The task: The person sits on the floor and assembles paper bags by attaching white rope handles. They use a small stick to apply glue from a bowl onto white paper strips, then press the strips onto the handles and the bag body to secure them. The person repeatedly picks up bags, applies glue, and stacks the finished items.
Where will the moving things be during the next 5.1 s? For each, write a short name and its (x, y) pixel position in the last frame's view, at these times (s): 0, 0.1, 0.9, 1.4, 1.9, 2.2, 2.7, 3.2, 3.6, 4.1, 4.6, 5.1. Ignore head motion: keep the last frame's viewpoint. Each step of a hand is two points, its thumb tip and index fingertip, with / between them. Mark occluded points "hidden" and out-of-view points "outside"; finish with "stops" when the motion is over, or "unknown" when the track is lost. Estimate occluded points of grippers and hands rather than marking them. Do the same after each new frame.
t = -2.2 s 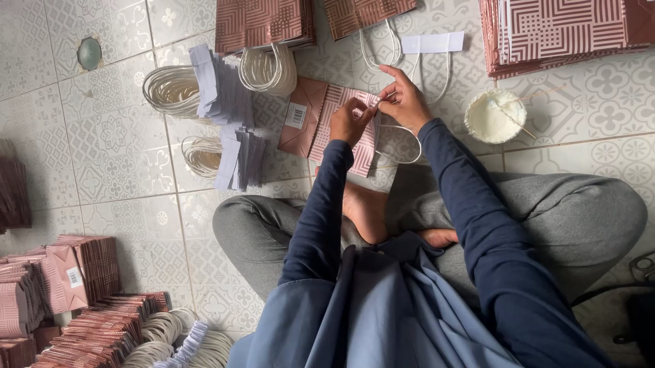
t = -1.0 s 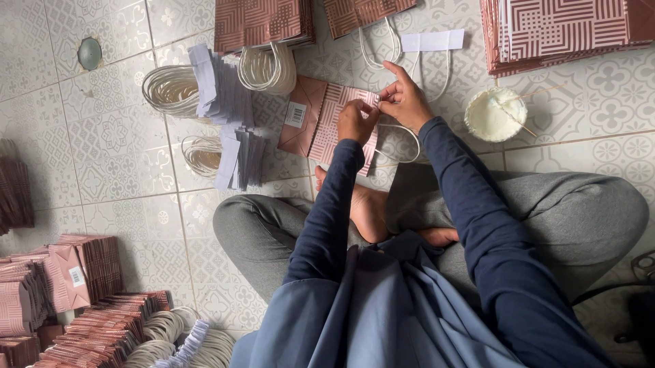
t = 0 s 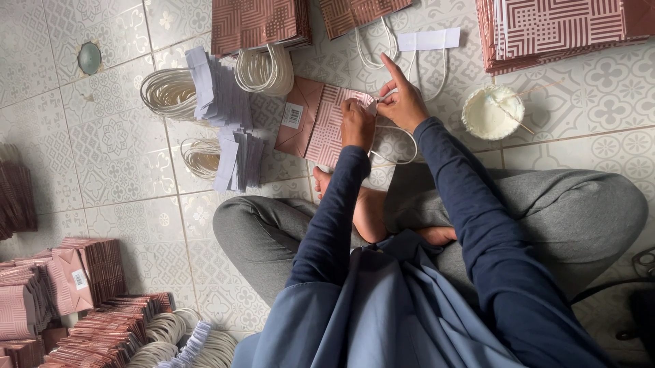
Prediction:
copper patterned paper bag: (325, 124) (325, 124) (327, 122) (327, 122) (327, 120) (328, 118) (326, 121) (329, 120) (330, 147) (346, 120) (347, 119) (352, 122)
white rope handle with paper strip: (429, 58) (429, 58) (429, 58) (429, 58) (429, 58) (429, 58) (429, 58) (429, 58) (429, 58) (429, 58) (425, 56) (440, 51)
left hand: (363, 110)/(364, 111) (364, 111)/(364, 112) (364, 109)/(362, 108) (364, 115)/(362, 109) (363, 116)/(363, 108) (364, 132)/(368, 116) (392, 149)/(372, 115) (351, 141)/(352, 123) (309, 181)/(298, 173) (403, 134)/(401, 109) (401, 133)/(390, 105) (396, 152)/(396, 138)
right hand: (379, 106)/(383, 54) (380, 105)/(382, 55) (380, 110)/(374, 71) (380, 108)/(369, 90) (376, 108)/(367, 82) (384, 104)/(375, 80) (376, 108)/(378, 88) (379, 104)/(380, 92) (378, 175)/(376, 177) (397, 161)/(393, 156) (432, 63)/(423, 59) (435, 69)/(436, 50)

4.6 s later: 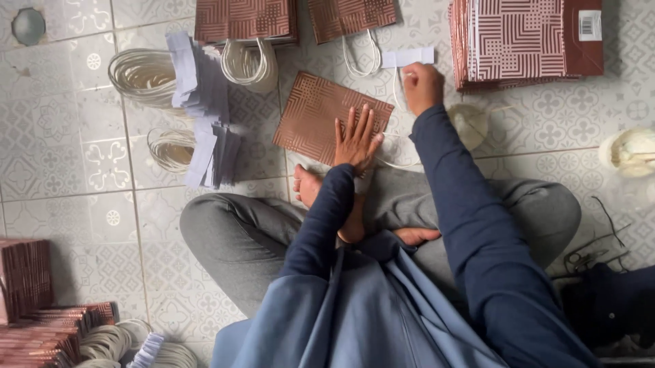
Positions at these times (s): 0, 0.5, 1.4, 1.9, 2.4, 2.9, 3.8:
copper patterned paper bag: (332, 120) (336, 123) (323, 118) (316, 118) (318, 117) (320, 114) (326, 113)
white rope handle with paper strip: (404, 70) (417, 67) (395, 166) (420, 149) (409, 93) (414, 93) (414, 93)
left hand: (381, 137)/(372, 111) (376, 154)/(376, 142) (340, 138)/(341, 132) (348, 156)/(345, 140) (347, 160)/(343, 141) (342, 155)/(347, 137) (337, 157)/(345, 139)
right hand: (412, 76)/(404, 71) (413, 82)/(415, 65) (421, 159)/(410, 152) (445, 147)/(436, 143) (416, 110)/(410, 98) (371, 171)/(353, 153) (352, 159)/(350, 163)

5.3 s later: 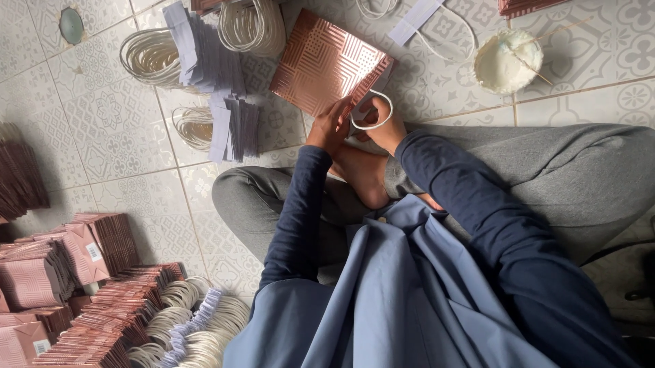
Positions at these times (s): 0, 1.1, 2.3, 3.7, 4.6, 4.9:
white rope handle with paper strip: (434, 26) (434, 26) (387, 106) stops
right hand: (350, 123)/(355, 113) (380, 133)/(373, 129) (394, 100)/(391, 94) (386, 95)/(386, 92) stops

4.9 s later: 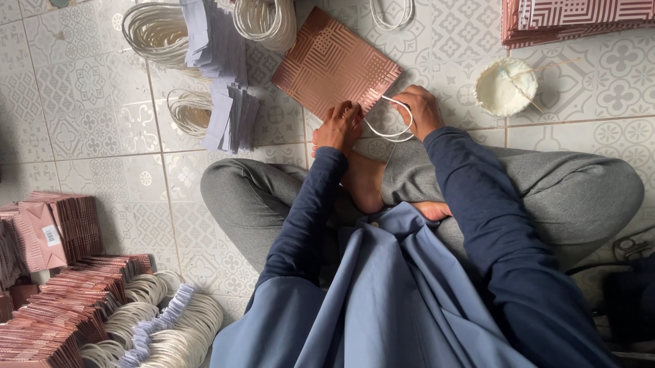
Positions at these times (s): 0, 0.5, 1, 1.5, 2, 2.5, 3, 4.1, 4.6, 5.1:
left hand: (359, 128)/(359, 108) (359, 127)/(359, 108) (361, 127)/(357, 107) (360, 126)/(354, 107) (360, 126)/(354, 106) (360, 125)/(354, 110) (362, 126)/(355, 112) (366, 131)/(359, 121) (355, 151)/(354, 137) (354, 143)/(357, 135)
right hand: (392, 104)/(390, 102) (394, 102)/(392, 99) (394, 101)/(392, 98) (395, 103)/(392, 98) (397, 103)/(392, 99) (396, 103)/(391, 99) (398, 107)/(394, 99) (337, 91)/(323, 73) (315, 104)/(305, 77) (324, 94)/(316, 65)

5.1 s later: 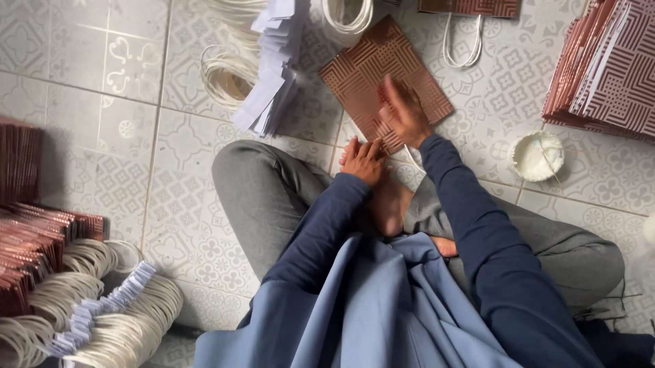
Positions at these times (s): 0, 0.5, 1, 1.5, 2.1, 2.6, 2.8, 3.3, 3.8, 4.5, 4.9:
left hand: (383, 164)/(386, 156) (407, 154)/(399, 122) (405, 144)/(397, 116) (397, 140)/(390, 145) (397, 142)/(396, 137) (398, 143)/(395, 140) (397, 143)/(396, 140) (398, 144)/(395, 141) (399, 143)/(395, 143) (396, 146)/(393, 144) (395, 144)/(393, 138)
right hand: (379, 110)/(383, 79) (372, 140)/(361, 110) (377, 133)/(367, 111) (400, 110)/(402, 84) (410, 118)/(421, 77) (411, 125)/(415, 85) (406, 131)/(414, 85) (422, 117)/(418, 93) (422, 151)/(415, 140) (413, 147)/(411, 134) (423, 125)/(420, 129)

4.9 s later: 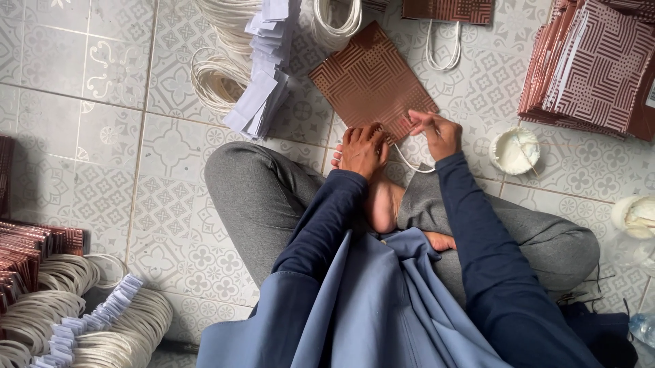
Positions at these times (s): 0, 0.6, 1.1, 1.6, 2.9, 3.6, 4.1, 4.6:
copper patterned paper bag: (374, 84) (377, 84) (372, 88) (370, 92) outside outside outside outside
white rope handle with paper strip: (414, 156) hidden hidden (411, 154) (471, 40) (440, 45) (417, 36) (421, 29)
left hand: (385, 141)/(383, 135) (381, 137)/(375, 140) (381, 142)/(378, 126) (367, 143)/(357, 127) outside (419, 15)/outside (412, 12)/outside (396, 5)/outside
right hand: (411, 121)/(409, 126) (366, 129)/(362, 101) (388, 112)/(389, 85) (419, 102)/(427, 85) outside (486, 4)/outside (469, 7)/outside outside

